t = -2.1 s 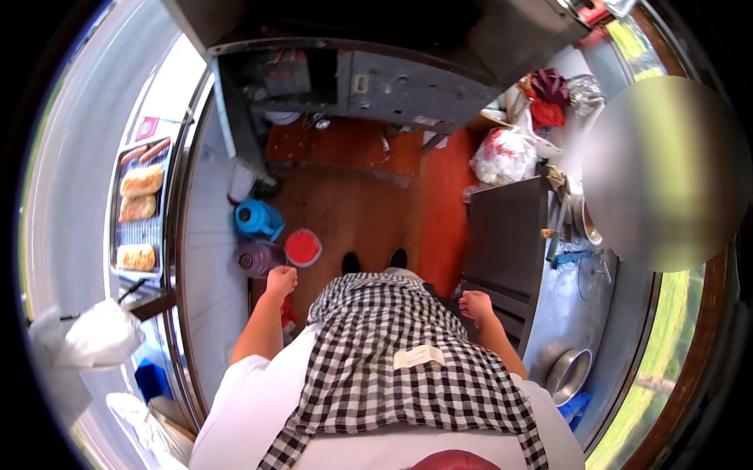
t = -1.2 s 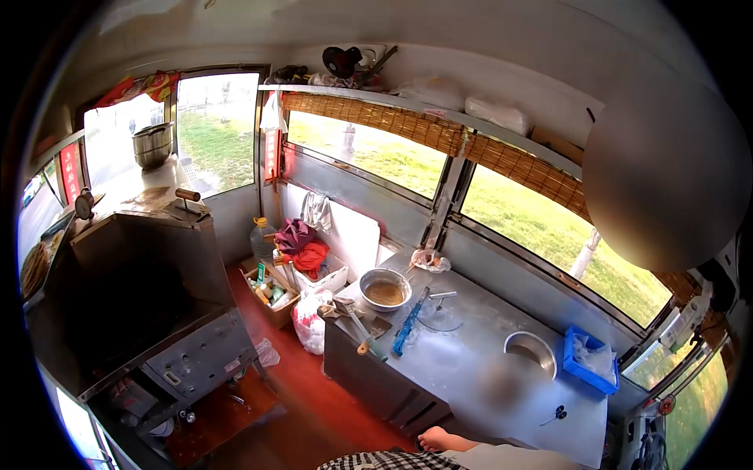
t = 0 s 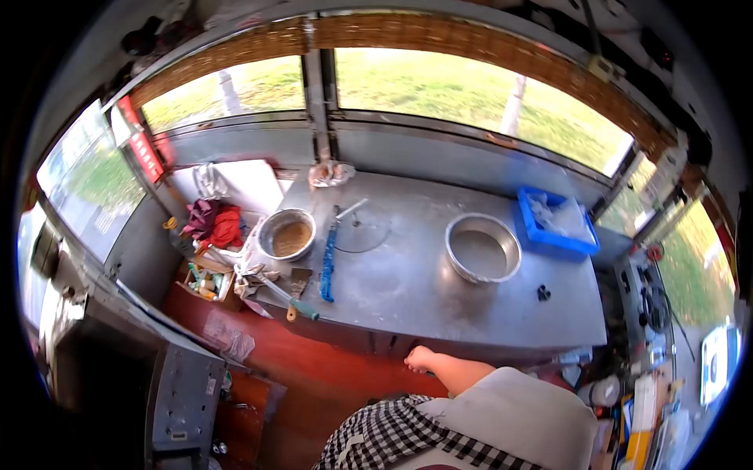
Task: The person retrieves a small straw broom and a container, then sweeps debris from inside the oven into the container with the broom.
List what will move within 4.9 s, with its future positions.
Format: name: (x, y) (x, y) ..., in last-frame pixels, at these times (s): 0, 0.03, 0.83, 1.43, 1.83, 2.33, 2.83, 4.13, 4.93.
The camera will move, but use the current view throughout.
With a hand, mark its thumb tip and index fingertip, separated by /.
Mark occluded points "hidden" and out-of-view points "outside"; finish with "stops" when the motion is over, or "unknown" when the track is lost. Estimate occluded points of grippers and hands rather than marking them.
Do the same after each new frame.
metal spatula with green handle: (280, 293) (280, 293) (280, 293) (280, 293) (280, 293) (280, 293) (280, 293) (268, 279) (250, 270)
left hand: (313, 443)/(315, 448) (312, 442)/(315, 447) (292, 450)/(294, 454) (287, 434)/(288, 437) (294, 427)/(296, 429) (303, 432)/(305, 433) (278, 436)/(280, 437) (266, 390)/(268, 392) (225, 314)/(227, 316)
right hand: (406, 363)/(409, 368) (407, 363)/(411, 368) (435, 412)/(436, 418) (438, 401)/(438, 409) (445, 401)/(445, 407) (442, 382)/(441, 385) (387, 366)/(388, 369) (295, 299)/(290, 287) (268, 295)/(268, 282)

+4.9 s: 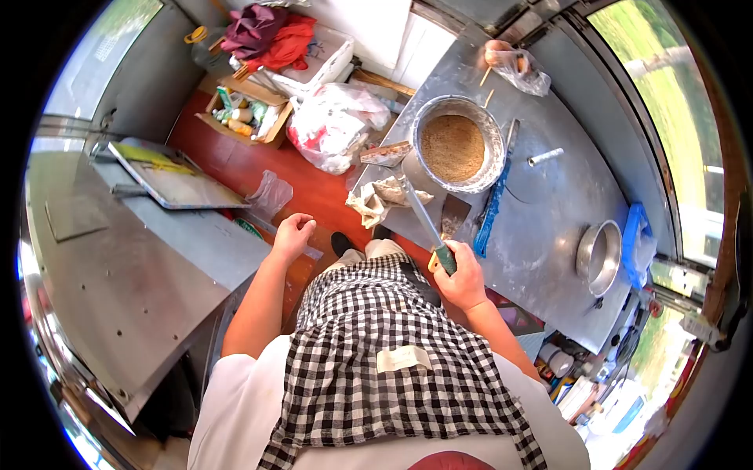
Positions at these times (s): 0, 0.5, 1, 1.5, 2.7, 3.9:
metal spatula with green handle: (419, 209) (442, 166) (487, 153) (418, 142) (410, 108) (410, 108)
left hand: (313, 223)/(312, 222) (375, 167)/(373, 163) (447, 142)/(445, 134) (331, 102)/(334, 100) (273, 98)/(273, 100) (280, 105)/(281, 103)
right hand: (443, 264)/(448, 245) (461, 224)/(470, 203) (488, 213)/(500, 194) (416, 194)/(430, 176) (353, 80)/(362, 73) (377, 82)/(377, 85)

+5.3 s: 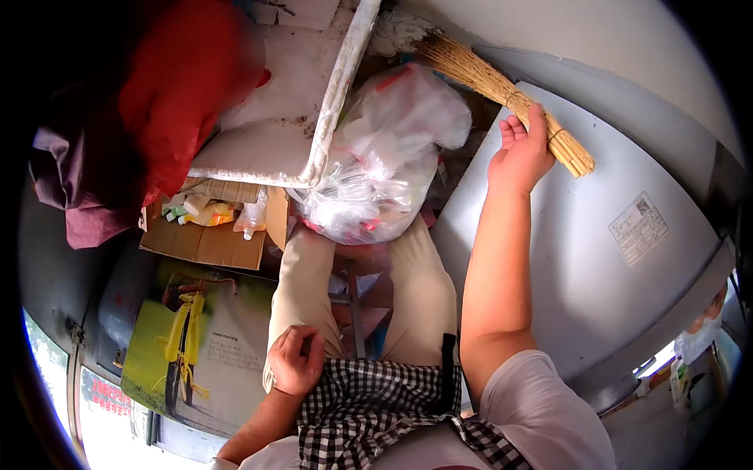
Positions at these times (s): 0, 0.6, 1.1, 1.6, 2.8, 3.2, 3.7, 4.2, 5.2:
small straw broom: (508, 96) outside outside outside outside outside outside outside outside
left hand: (318, 335)/(313, 333) (324, 370)/(317, 360) (350, 411)/(340, 401) (366, 431)/(359, 423) (417, 415)/(417, 410) (434, 399)/(436, 394) (422, 406)/(423, 402) (420, 412)/(420, 409) (404, 408)/(404, 405)
right hand: (537, 108)/(538, 108) outside outside outside outside outside outside outside outside

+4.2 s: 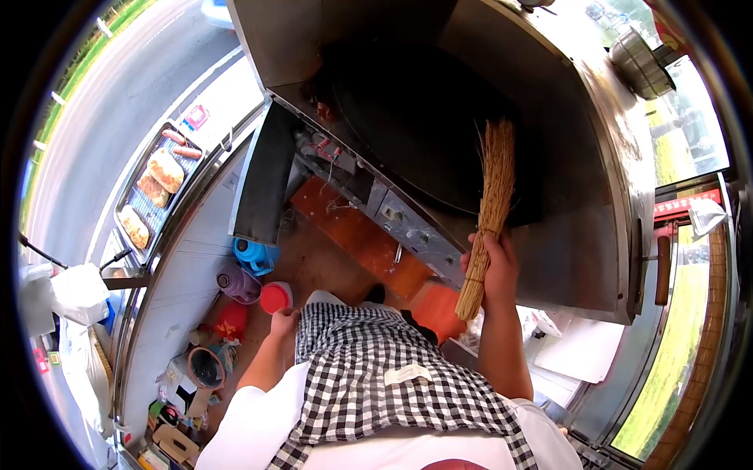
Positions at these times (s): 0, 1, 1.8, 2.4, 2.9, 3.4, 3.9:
small straw broom: (489, 220) (484, 143) (475, 143) (464, 140) (459, 139) (444, 137) (429, 139)
left hand: (298, 314)/(298, 315) (268, 277)/(265, 276) (274, 278)/(273, 277) (273, 278)/(272, 279) (275, 275)/(275, 276) (274, 275)/(273, 276) (279, 268)/(279, 261)
right hand: (489, 235)/(484, 229) (486, 137)/(476, 142) (477, 136)/(468, 141) (465, 137)/(455, 143) (461, 136)/(452, 140) (445, 137)/(439, 141) (431, 142)/(426, 145)

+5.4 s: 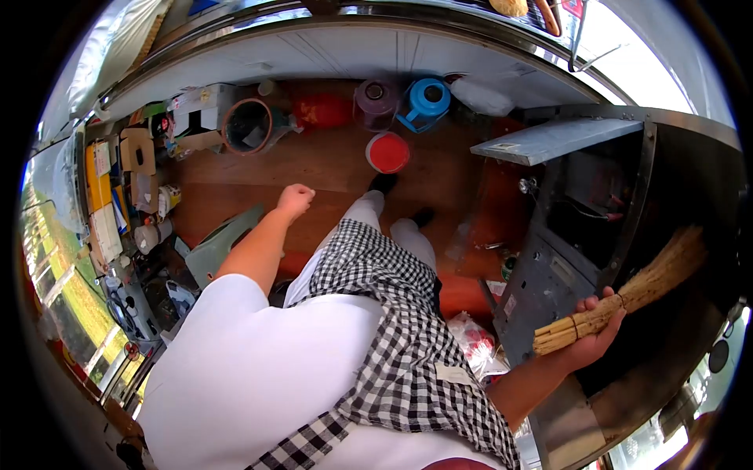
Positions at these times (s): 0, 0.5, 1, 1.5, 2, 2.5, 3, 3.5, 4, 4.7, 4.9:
small straw broom: (624, 300) (591, 264) (500, 233) (457, 178) (426, 182) (430, 203) (459, 230) (553, 335) (596, 384) (636, 373) (656, 351)
teal waste bin with orange rim: (249, 125) (249, 125) (249, 125) (249, 125) (249, 125) (250, 117) (267, 142) (477, 232) (623, 290) (669, 268) (675, 260)
left hand: (313, 192)/(312, 196) (306, 239)/(306, 241) (298, 198)/(298, 198) (249, 179)/(251, 181) (258, 152)/(261, 154) (261, 138)/(263, 138) (255, 173)/(254, 172) (391, 215)/(390, 214) (585, 238)/(579, 227) (651, 223)/(647, 213) (657, 217)/(651, 208)
right hand: (623, 314)/(610, 290) (580, 284)/(572, 268) (499, 241)/(490, 234) (462, 177)/(451, 174) (425, 186)/(421, 188) (431, 204)/(427, 206) (452, 237)/(451, 236) (522, 352)/(529, 343) (570, 391)/(578, 381) (612, 387)/(626, 375) (636, 367)/(651, 354)

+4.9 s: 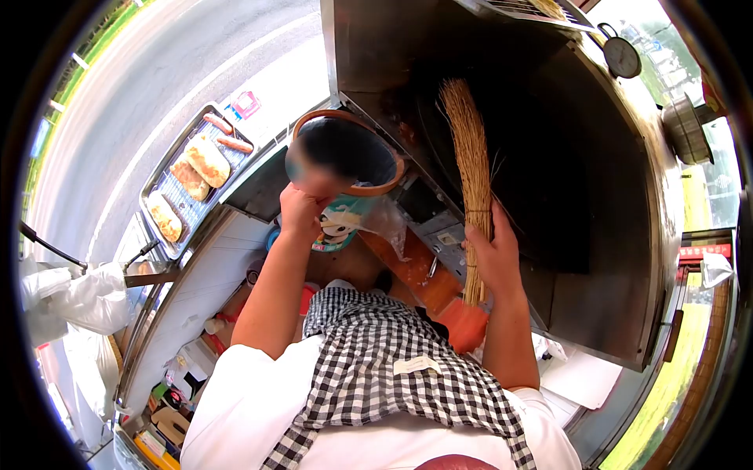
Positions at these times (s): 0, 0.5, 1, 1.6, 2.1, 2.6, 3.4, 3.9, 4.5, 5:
small straw broom: (475, 190) (424, 154) (419, 146) (402, 183) (426, 196) (412, 166) (397, 163) (419, 183) (428, 191) (560, 248)
teal waste bin with orange rim: (345, 170) (324, 152) (327, 143) (329, 151) (335, 150) (335, 150) (333, 148) (334, 148) (349, 154) (353, 157)
left hand: (324, 174)/(320, 177) (324, 157)/(315, 167) (323, 153)/(314, 162) (323, 152)/(316, 160) (325, 152)/(319, 161) (324, 153)/(318, 161) (322, 149)/(313, 156) stops
right hand: (473, 227)/(482, 196) (425, 165)/(435, 140) (419, 168)/(425, 149) (407, 210)/(411, 190) (425, 227)/(437, 204) (412, 182)/(415, 167) (401, 184)/(402, 164) (419, 206)/(429, 188) (437, 235)/(440, 207) (552, 252)/(555, 247)

